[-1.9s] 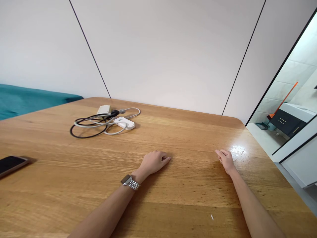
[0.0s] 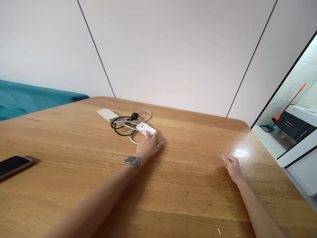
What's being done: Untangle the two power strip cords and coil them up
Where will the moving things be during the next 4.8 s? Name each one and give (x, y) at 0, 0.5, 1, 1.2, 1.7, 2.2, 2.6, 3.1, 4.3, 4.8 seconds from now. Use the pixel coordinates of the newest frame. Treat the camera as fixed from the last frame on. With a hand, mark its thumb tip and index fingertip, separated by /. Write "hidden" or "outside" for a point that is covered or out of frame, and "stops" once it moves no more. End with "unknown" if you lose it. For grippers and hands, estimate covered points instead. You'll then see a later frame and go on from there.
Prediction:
white power strip with light gray cord: (146, 130) (195, 150) (201, 152) (200, 153) (203, 153) (203, 154) (205, 154) (202, 154) (207, 155) (187, 143)
cream power strip with black cord: (108, 116) (137, 140) (139, 145) (140, 146) (143, 151) (145, 152) (145, 153) (145, 151) (150, 151) (142, 149)
left hand: (163, 141)/(156, 134) (225, 186)/(217, 165) (167, 155)/(172, 144) (178, 164)/(183, 160) (181, 159)/(185, 158) (181, 166)/(184, 166) (178, 160)/(183, 157) (173, 155)/(176, 155) (189, 182)/(196, 152) (181, 149)/(188, 141)
right hand: (222, 156)/(227, 166) (222, 155)/(226, 165) (205, 170)/(201, 173) (193, 169)/(189, 166) (185, 180)/(190, 177) (182, 167)/(179, 170) (195, 163)/(194, 163) (207, 181)/(205, 185) unknown

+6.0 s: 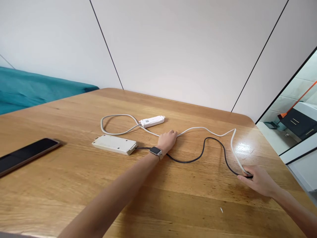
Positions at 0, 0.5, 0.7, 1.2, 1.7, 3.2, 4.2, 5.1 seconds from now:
white power strip with light gray cord: (153, 122) (154, 121) (154, 121) (155, 121) (152, 120) (156, 120) (165, 121) (198, 126)
left hand: (177, 136)/(176, 139) (178, 132)/(179, 132) (182, 136)/(180, 133) (185, 131)/(185, 131) unknown
right hand: (239, 175)/(251, 179) (243, 136)/(243, 145) (241, 135)/(241, 144) (252, 133)/(256, 143) (216, 177)/(223, 182) (241, 124)/(227, 122) (198, 144)/(201, 149) (240, 132)/(213, 122)

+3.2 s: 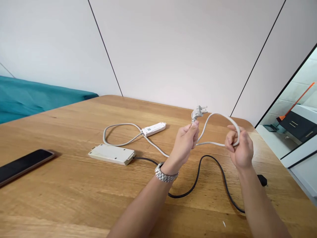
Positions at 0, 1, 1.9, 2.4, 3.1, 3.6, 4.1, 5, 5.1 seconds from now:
white power strip with light gray cord: (154, 130) (164, 131) (198, 135) (199, 140) (201, 140) (196, 135) (196, 135) (208, 139) (210, 138)
left hand: (201, 119)/(191, 136) (98, 101)/(96, 135) (226, 148)/(205, 153) (141, 101)/(150, 132) (162, 110)/(148, 136) (224, 145)/(214, 148) (220, 142)/(211, 149) (105, 106)/(96, 107) (105, 104)/(100, 106)
right hand: (241, 131)/(227, 130) (197, 152)/(201, 157) (239, 142)/(212, 130) (186, 169)/(184, 153) (215, 135)/(221, 140) (238, 127)/(221, 124) unknown

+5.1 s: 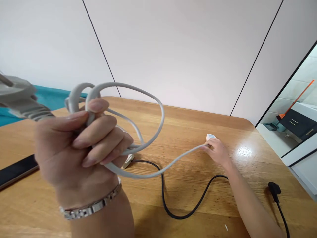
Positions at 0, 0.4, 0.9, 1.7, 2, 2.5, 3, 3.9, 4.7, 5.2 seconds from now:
white power strip with light gray cord: (211, 139) (229, 155) (207, 147) (205, 153) (220, 156) (215, 164) (218, 168) (227, 175) (214, 158) (215, 160)
left hand: (95, 108)/(91, 110) (210, 136)/(196, 146) (208, 127)/(197, 142) (180, 113)/(173, 135) (198, 128)/(183, 140) (199, 146)/(185, 156) (208, 159)/(191, 166) (210, 163)/(195, 169) (230, 192)/(220, 183) (232, 196)/(214, 185)
right hand: (201, 146)/(205, 151) (226, 129)/(233, 144) (202, 156)/(199, 143) (198, 163)/(203, 155) (215, 165)/(215, 150) (218, 166)/(208, 130) (221, 153)/(205, 134) (223, 162)/(202, 151) unknown

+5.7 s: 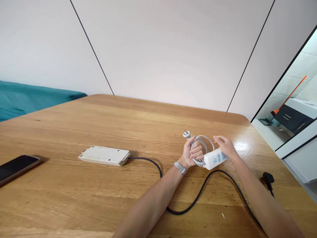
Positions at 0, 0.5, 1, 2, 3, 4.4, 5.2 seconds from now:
white power strip with light gray cord: (216, 158) (198, 151) (191, 150) (238, 142) (254, 144) stops
cream power strip with black cord: (105, 156) (105, 156) (105, 156) (105, 156) (105, 156) (96, 159) (143, 159)
left hand: (194, 135)/(192, 149) (185, 136)/(183, 139) (188, 139)/(183, 143) (190, 138)/(187, 133) (196, 142)/(195, 141) (111, 115)/(108, 123) (178, 116)/(168, 128)
right hand: (213, 137)/(213, 140) (195, 133)/(199, 139) (193, 130)/(194, 136) (220, 136)/(223, 134) (241, 187)/(242, 189) outside/(163, 213) (224, 130)/(223, 138)

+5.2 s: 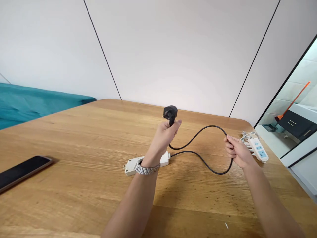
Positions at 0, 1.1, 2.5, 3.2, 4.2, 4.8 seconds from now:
cream power strip with black cord: (147, 163) (177, 161) (193, 144) (189, 149) (200, 145) (201, 145)
left hand: (182, 121)/(173, 133) (116, 100)/(116, 132) (188, 126)/(185, 134) (184, 140)/(181, 143) (200, 140)/(196, 138) (202, 140)/(199, 139)
right hand: (227, 135)/(226, 143) (214, 138)/(218, 147) (196, 154)/(195, 155) (200, 151)/(200, 151) (196, 156)/(197, 150) (205, 159)/(200, 151)

